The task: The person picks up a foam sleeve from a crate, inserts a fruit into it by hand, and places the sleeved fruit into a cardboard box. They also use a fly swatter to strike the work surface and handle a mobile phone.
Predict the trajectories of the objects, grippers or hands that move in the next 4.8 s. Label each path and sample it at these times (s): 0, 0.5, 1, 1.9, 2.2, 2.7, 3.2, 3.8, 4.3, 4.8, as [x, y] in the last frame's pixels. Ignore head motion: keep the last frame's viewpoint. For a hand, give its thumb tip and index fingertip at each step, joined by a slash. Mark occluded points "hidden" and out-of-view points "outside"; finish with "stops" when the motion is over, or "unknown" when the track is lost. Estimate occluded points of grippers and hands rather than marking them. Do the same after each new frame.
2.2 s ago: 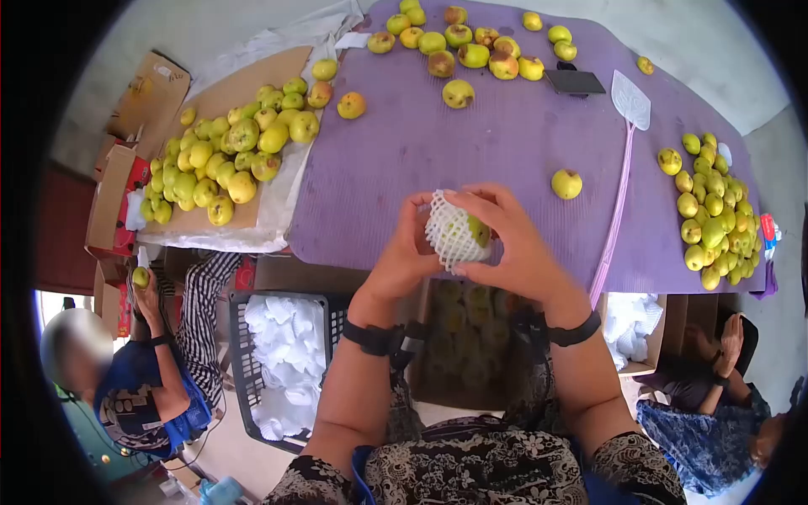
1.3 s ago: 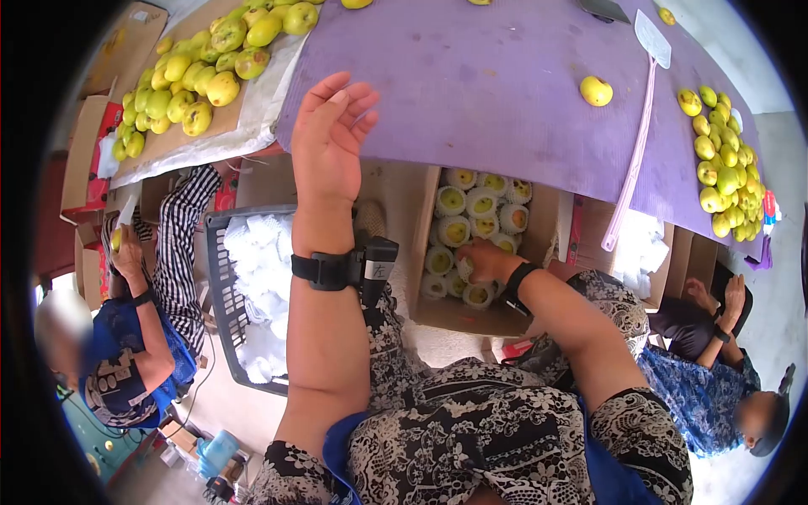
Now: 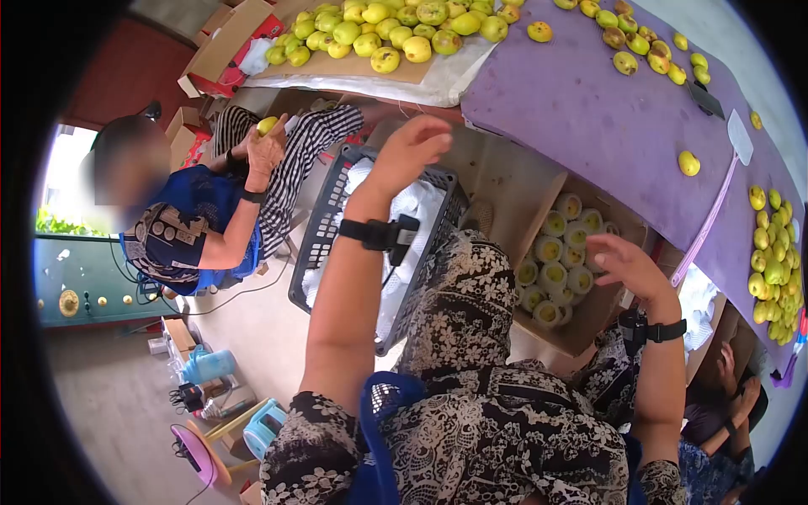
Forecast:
white foam net sleeve: hidden hidden hidden [624, 138] [652, 156] [685, 184] [674, 181] [635, 139] [616, 127] [606, 106]
left hand: [446, 138]/[449, 132] [378, 280]/[373, 274] [373, 279]/[372, 271] [611, 139]/[614, 111] [636, 143]/[637, 139] [669, 164]/[673, 157] [661, 167]/[671, 156] [614, 118]/[620, 117] [603, 108]/[606, 103] [612, 120]/[596, 91]
right hand: [600, 257]/[591, 240] [579, 249]/[568, 239] [561, 244]/[551, 236] [636, 156]/[629, 118] [665, 165]/[662, 136] [710, 186]/[692, 157] [678, 171]/[680, 162] [655, 139]/[658, 127] [644, 131]/[638, 122] [617, 127]/[634, 121]

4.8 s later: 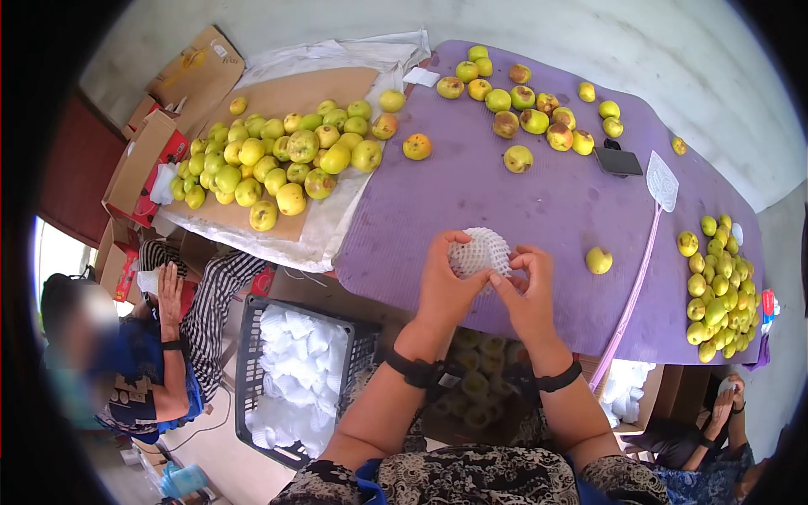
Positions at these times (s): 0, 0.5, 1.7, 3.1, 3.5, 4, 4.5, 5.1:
white foam net sleeve: [480, 255] [499, 250] [509, 264] [507, 266] [496, 262] [498, 262] [502, 268] [430, 244]
left hand: [488, 270]/[467, 240] [484, 252]/[468, 222] [473, 260]/[484, 239] [475, 268]/[488, 243] [464, 249]/[471, 237] [478, 267]/[472, 255] [487, 272]/[490, 259] [412, 248]/[410, 243]
right hand: [493, 279]/[515, 262] [514, 269]/[518, 250] [521, 281]/[519, 263] [523, 279]/[524, 260] [521, 284]/[524, 269] [508, 286]/[521, 267] [517, 281]/[521, 271] [520, 278]/[525, 262]

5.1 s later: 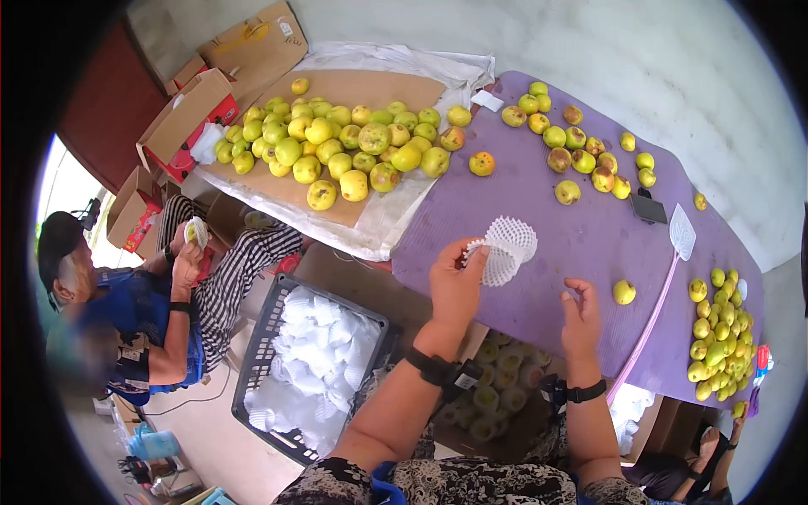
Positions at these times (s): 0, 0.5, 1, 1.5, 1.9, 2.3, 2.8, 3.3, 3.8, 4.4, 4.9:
white foam net sleeve: [502, 250] [426, 215] [430, 215] [492, 255] [526, 275] [529, 274] [538, 265] [560, 253] [558, 263] stops
blemished yellow-green apple: [434, 162] [434, 162] [444, 162] [561, 267] [561, 291] [546, 297] [551, 296] [566, 280] [566, 277] [567, 284] [561, 283]
left hand: [486, 250]/[483, 245] [403, 223]/[405, 217] [409, 223]/[409, 217] [479, 246]/[473, 238] [523, 269]/[516, 263] [535, 270]/[529, 273] [555, 293]/[554, 280] [544, 285]/[545, 270] [539, 268]/[541, 263] [547, 296]/[572, 270] [560, 293]/[572, 269]
right hand: [567, 294]/[572, 280] [443, 190]/[447, 166] [433, 173]/[450, 143] [575, 286]/[569, 247] [569, 317]/[573, 265] [550, 324]/[559, 278] [543, 318]/[562, 277] [559, 300]/[581, 260] [561, 301]/[588, 265] [560, 310]/[593, 279] [557, 306]/[589, 282]

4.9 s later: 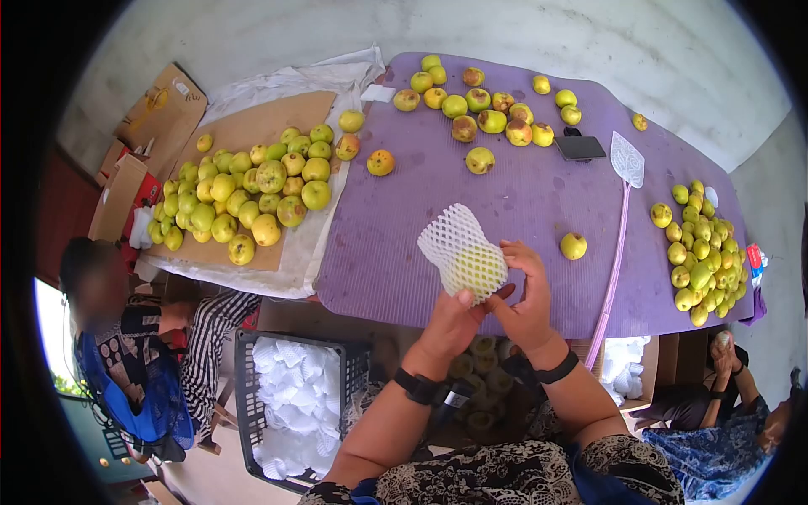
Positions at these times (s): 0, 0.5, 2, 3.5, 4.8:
white foam net sleeve: [463, 254] [488, 275] [478, 295] [498, 339] hidden
blemished yellow-green apple: [476, 270] [476, 291] [485, 292] [498, 339] hidden
left hand: [467, 289]/[487, 250] [489, 317]/[462, 259] [492, 323]/[460, 266] [407, 281]/[392, 250] [327, 404]/[319, 400]
right hand: [482, 295]/[507, 260] [541, 281]/[531, 269] [485, 327]/[483, 260] [494, 351]/[498, 321] [434, 422]/[423, 407]

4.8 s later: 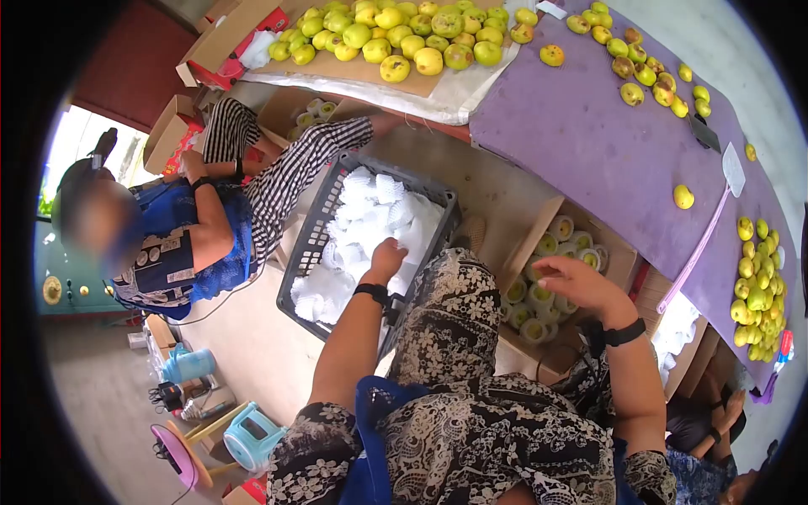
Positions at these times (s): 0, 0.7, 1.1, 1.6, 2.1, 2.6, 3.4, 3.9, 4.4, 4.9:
white foam net sleeve: hidden [632, 176] [636, 181] [636, 179] [636, 174] [641, 176] [636, 183] [632, 221] [649, 212] [638, 211]
left hand: [406, 252]/[396, 247] [635, 190]/[622, 144] [617, 183]/[618, 177] [618, 171]/[625, 163] [612, 175]/[609, 168] [607, 178]/[604, 167] [633, 206]/[628, 193] [634, 247]/[637, 246] [620, 242]/[619, 233] [622, 237]/[618, 227]
right hand: [544, 282]/[535, 265] [632, 199]/[642, 184] [648, 201]/[656, 195] [644, 202]/[655, 193] [645, 194]/[652, 182] [654, 197]/[670, 173] [653, 198]/[650, 172] [636, 211]/[620, 199] [666, 192]/[651, 204] [665, 190]/[644, 185]

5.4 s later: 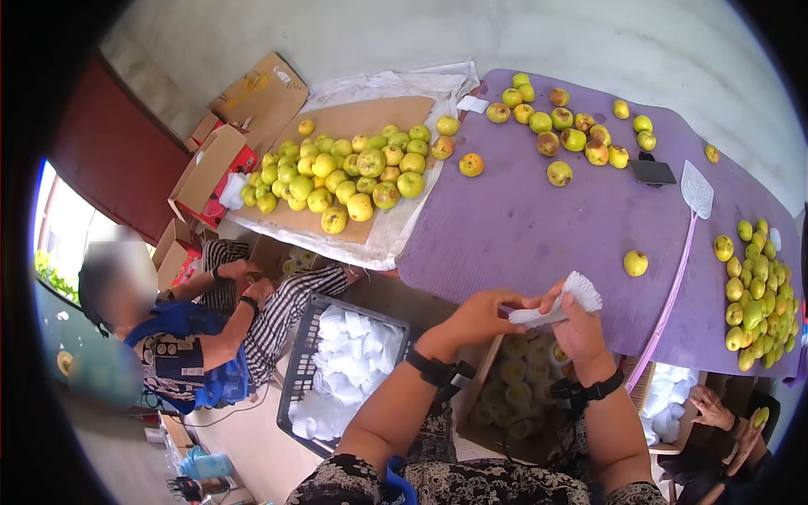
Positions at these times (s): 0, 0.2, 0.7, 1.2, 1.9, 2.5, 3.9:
white foam net sleeve: [559, 303] [554, 301] [545, 307] [559, 302] [565, 287] [544, 258] [544, 275]
green apple: [410, 184] [410, 184] [417, 185] [542, 290] [568, 281] [587, 275] [576, 277]
left hand: [522, 326]/[525, 307] [450, 232]/[441, 208] [414, 200]/[409, 175] [537, 310]/[539, 269] [541, 295]/[538, 271] [533, 274]/[530, 251] [528, 268]/[526, 266]
right hand: [566, 300]/[549, 294] [557, 306]/[543, 286] [540, 304]/[525, 297] [562, 293]/[549, 263] [579, 273]/[570, 264] [596, 266]/[587, 262] [568, 287]/[582, 261]

